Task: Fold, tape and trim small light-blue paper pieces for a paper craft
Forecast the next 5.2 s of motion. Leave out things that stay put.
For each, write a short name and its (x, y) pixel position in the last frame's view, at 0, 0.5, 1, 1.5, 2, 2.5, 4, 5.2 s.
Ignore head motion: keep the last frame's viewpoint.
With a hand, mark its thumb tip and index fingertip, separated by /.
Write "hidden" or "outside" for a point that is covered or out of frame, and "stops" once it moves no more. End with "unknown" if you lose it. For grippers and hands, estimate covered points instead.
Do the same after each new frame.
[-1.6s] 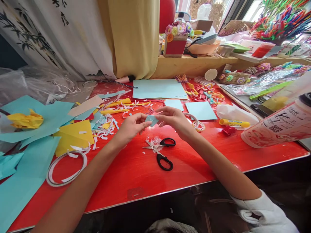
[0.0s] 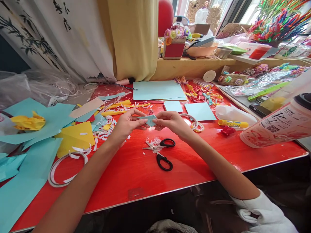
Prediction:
small folded light-blue paper piece: (150, 120) (152, 122) (153, 123) (152, 126) (151, 128) (151, 126) (149, 129) (148, 129)
left hand: (149, 119)/(146, 117) (147, 120)/(151, 115) (148, 120)/(151, 117) (151, 120)/(152, 122) (151, 120)/(151, 122) (148, 118)/(149, 125) (144, 117)/(143, 125) (148, 120)/(146, 126)
right hand: (154, 121)/(153, 121) (158, 120)/(153, 116) (158, 120)/(154, 119) (156, 121)/(153, 123) (151, 123)/(153, 128) (152, 123)/(151, 127) (150, 128)/(148, 131) (148, 126)/(148, 132)

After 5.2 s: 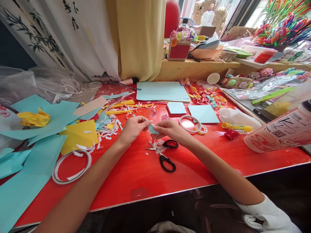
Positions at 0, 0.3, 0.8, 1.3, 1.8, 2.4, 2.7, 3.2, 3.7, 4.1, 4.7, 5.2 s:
small folded light-blue paper piece: (153, 129) (149, 131) (155, 119) (153, 122) (154, 123) (155, 126) (156, 127) (155, 127) (156, 128) (154, 126) (153, 128) (152, 127)
left hand: (153, 121)/(150, 126) (155, 119)/(156, 124) (156, 124)/(156, 119) (159, 125)/(156, 123) (155, 124)/(157, 118) (156, 124)/(157, 124) (159, 125)/(157, 124) (159, 127)/(158, 126) (158, 127)/(158, 124) (158, 126)/(158, 123) (154, 124)/(155, 122) (153, 123)/(155, 121)
right hand: (153, 126)/(152, 133) (150, 135)/(154, 140) (157, 122)/(156, 130) (158, 121)/(158, 121) (158, 124)/(157, 124) (157, 126)/(159, 127) (158, 124)/(157, 130) (157, 130)/(159, 136) (157, 126)/(154, 133) (157, 129)/(155, 134) (155, 131)/(153, 137) (153, 130)/(154, 136)

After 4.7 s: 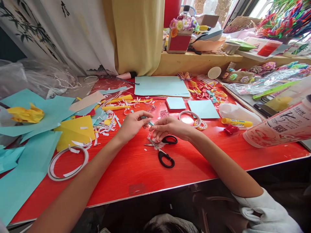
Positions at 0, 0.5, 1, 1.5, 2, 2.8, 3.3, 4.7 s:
small folded light-blue paper piece: (151, 124) (150, 123) (149, 123) (149, 124) (154, 115) (152, 127) (153, 124) (152, 128)
left hand: (152, 119)/(154, 118) (152, 118)/(153, 117) (153, 120)/(151, 122) (152, 120)/(151, 123) (157, 121)/(154, 123) (153, 117)/(151, 121) (154, 118)/(153, 119) (150, 121)/(149, 125)
right hand: (153, 127)/(151, 132) (151, 126)/(153, 132) (151, 126)/(151, 132) (153, 126)/(154, 133) (156, 115)/(153, 117) (146, 129)/(149, 132) (152, 129)/(151, 132) (151, 127)/(151, 132)

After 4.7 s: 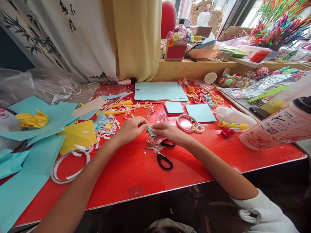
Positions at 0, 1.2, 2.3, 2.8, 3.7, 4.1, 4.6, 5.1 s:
left hand: (149, 125)/(149, 128) (152, 124)/(151, 127) (148, 122)/(147, 125) (149, 120)/(147, 127) (151, 121)/(148, 126) (155, 124)/(151, 129) (154, 123)/(146, 129) (154, 121)/(144, 127)
right hand: (150, 130)/(150, 135) (153, 135)/(150, 138) (152, 135)/(151, 138) (150, 134)/(150, 138) (149, 131)/(148, 135) (146, 135)/(147, 140) (145, 134)/(150, 141) (148, 130)/(147, 138)

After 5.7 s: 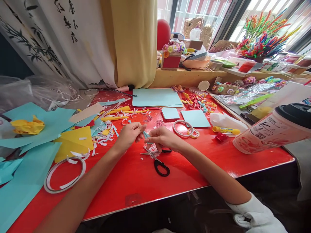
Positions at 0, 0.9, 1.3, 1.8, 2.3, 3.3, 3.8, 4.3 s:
small folded light-blue paper piece: (146, 135) (147, 134) (147, 130) (143, 137) (144, 138) (145, 129) (146, 129) (150, 129)
left hand: (149, 125)/(143, 134) (147, 128)/(147, 130) (145, 126)/(141, 134) (141, 130)/(140, 129) (140, 134)/(142, 138) (148, 131)/(145, 130) (151, 127)/(145, 130) (151, 130)/(148, 132)
right hand: (145, 141)/(149, 145) (147, 137)/(149, 141) (148, 131)/(150, 135) (172, 111)/(169, 111) (172, 114)/(169, 114) (186, 127)/(185, 130) (149, 135)/(151, 140) (155, 128)/(157, 134)

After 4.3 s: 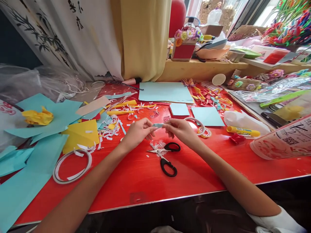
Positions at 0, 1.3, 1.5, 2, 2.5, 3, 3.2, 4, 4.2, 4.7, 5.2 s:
small folded light-blue paper piece: (158, 126) (205, 101) (214, 97) (202, 98) (178, 102) (180, 110) (175, 121) (176, 122) (180, 117) (174, 124) (173, 127)
small white tape roll: (194, 126) (194, 126) (197, 127) (183, 117) (163, 119) (161, 113) (159, 119) (158, 128) (156, 125) (153, 133) (157, 130)
left hand: (159, 127)/(155, 129) (165, 127)/(165, 128) (187, 133)/(192, 126) (178, 107)/(176, 113) (155, 123)/(158, 108) (149, 119)/(151, 105) (155, 126)/(158, 116) (153, 125)/(154, 124) (146, 116)/(147, 116) (148, 120)/(150, 117) (150, 124)/(154, 115)
right hand: (163, 125)/(165, 132) (207, 96)/(202, 98) (214, 93)/(207, 98) (201, 98)/(204, 106) (169, 109)/(178, 110) (167, 119)/(180, 118) (161, 130)/(177, 127) (166, 135)/(180, 128) (170, 132)/(182, 125) (167, 140)/(178, 131) (163, 142)/(178, 133)

